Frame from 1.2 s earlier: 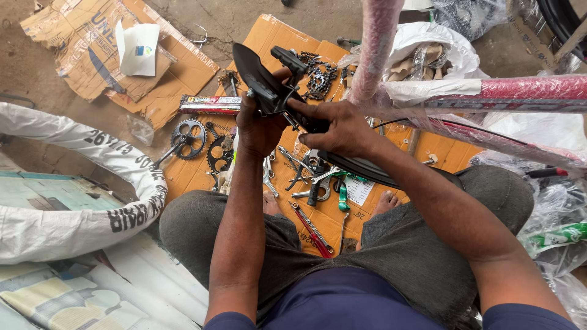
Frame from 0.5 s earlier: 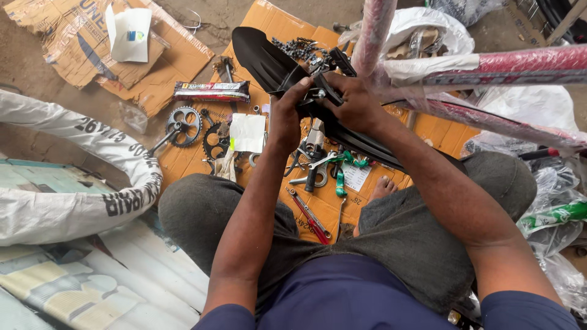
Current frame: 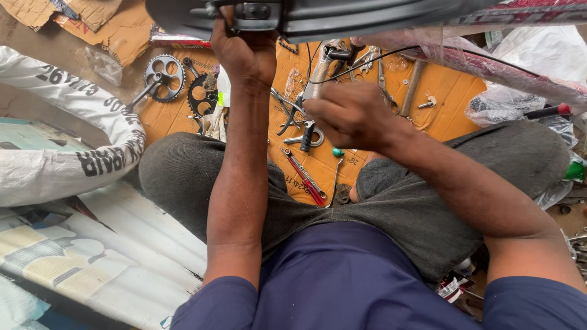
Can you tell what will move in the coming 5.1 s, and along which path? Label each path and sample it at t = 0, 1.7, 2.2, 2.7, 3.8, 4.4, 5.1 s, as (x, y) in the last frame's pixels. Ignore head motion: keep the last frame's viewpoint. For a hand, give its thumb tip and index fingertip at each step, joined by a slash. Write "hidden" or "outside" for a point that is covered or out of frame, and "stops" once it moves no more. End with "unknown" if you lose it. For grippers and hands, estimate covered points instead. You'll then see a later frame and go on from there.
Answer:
black bicycle mudguard with reflector: (330, 16) outside outside outside outside outside outside
left hand: (223, 12)/(238, 3) outside outside outside outside outside outside

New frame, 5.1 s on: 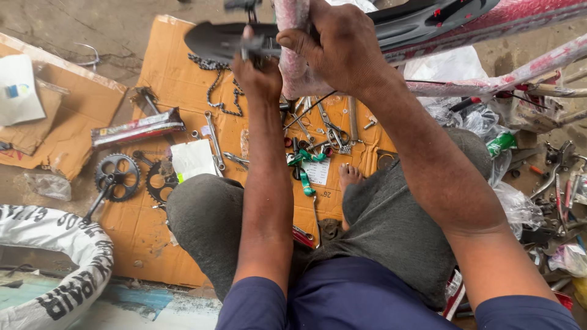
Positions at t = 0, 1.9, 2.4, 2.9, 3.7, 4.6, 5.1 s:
right hand: (281, 42)/(305, 30) (292, 197)/(290, 196) (293, 221)/(294, 221) (323, 96)/(319, 104) (327, 58)/(328, 51) (333, 60)/(327, 57) (324, 65)/(322, 70)

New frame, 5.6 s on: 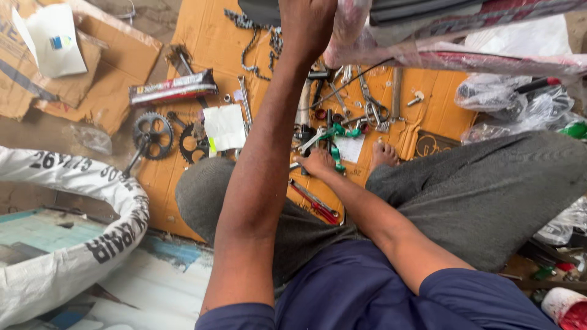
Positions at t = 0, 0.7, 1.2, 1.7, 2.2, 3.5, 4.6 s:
black bicycle mudguard with reflector: (404, 7) (419, 0) outside outside outside outside outside
silver open-ended spanner: (312, 140) (321, 151) (303, 113) stops
left hand: outside/(324, 0) outside outside outside outside outside outside
right hand: (296, 162)/(313, 158) (320, 162)/(327, 162) (349, 108)/(343, 98) (362, 74)/(364, 63) (365, 37)/(366, 36) (355, 31)/(354, 31) (354, 90)/(347, 78)

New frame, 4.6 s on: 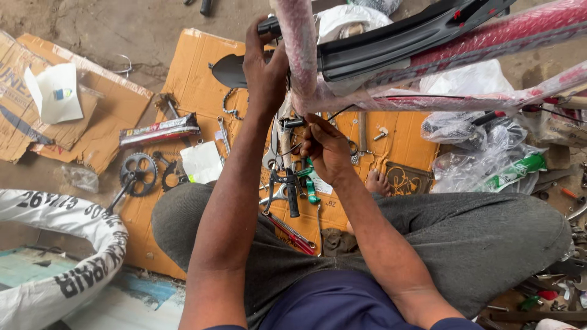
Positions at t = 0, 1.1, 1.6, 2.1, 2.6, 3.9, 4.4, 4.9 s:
right hand: (316, 127)/(309, 117) (323, 98)/(321, 89) (318, 75)/(319, 76) (319, 74)/(319, 77) (318, 75)/(319, 74) (320, 74)/(322, 83) (320, 72)/(321, 73) (321, 73)/(322, 75)

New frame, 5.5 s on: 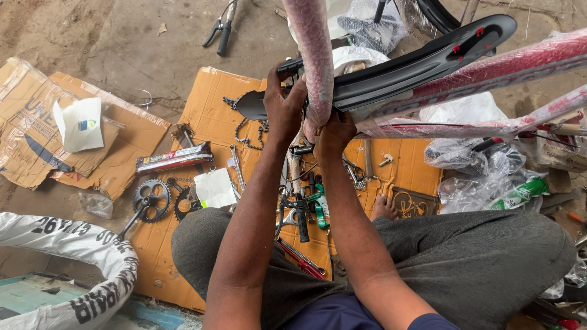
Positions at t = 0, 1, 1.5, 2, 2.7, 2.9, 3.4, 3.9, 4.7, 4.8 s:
black bicycle mudguard with reflector: (378, 82) (382, 89) (363, 90) (360, 98) (364, 70) (363, 73) (360, 80) stops
metal pliers: hidden hidden hidden hidden hidden hidden (311, 177) (334, 142) (322, 141) (322, 133)
left hand: (304, 78)/(290, 63) (304, 77)/(291, 61) (300, 83)/(297, 79) (303, 87)/(297, 89) (297, 72)/(278, 50) (296, 73)/(277, 52) (295, 64)/(279, 46) (295, 71)/(281, 52) (288, 68)/(279, 57) (287, 68)/(279, 58)
right hand: (333, 105)/(328, 108) (329, 104)/(326, 108) (331, 101)/(326, 105) (308, 141)/(308, 141) (253, 197)/(254, 189) (256, 200)/(255, 190) (308, 196)/(306, 184) (325, 163)/(331, 141) (315, 156)/(330, 132) (314, 152)/(328, 129)

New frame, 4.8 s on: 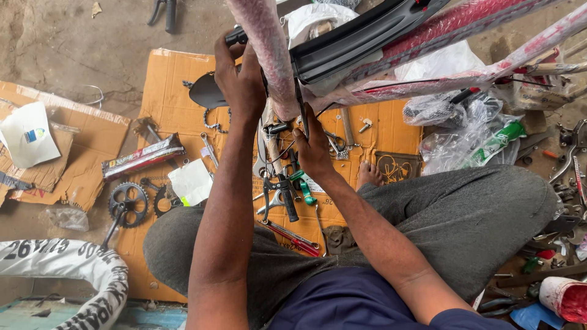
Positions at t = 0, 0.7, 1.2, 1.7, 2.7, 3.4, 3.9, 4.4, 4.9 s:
metal pliers: (302, 110) (301, 108) (306, 114) (308, 117) (309, 124) (318, 112) (316, 115) (310, 116) (304, 108)
left hand: (252, 44)/(241, 34) (252, 48)/(242, 33) (256, 48)/(248, 37) (262, 49)/(254, 46) (263, 53)/(249, 42) (264, 52)/(247, 40) (262, 56)/(247, 41) (253, 52)/(248, 41) (254, 51)/(247, 37)
right hand: (296, 132)/(308, 105) (289, 130)/(303, 93) (297, 136)/(303, 87) (295, 135)/(303, 89) (295, 143)/(302, 90) (308, 127)/(314, 111) (309, 136)/(313, 113) (304, 147)/(310, 106) (297, 142)/(303, 96)

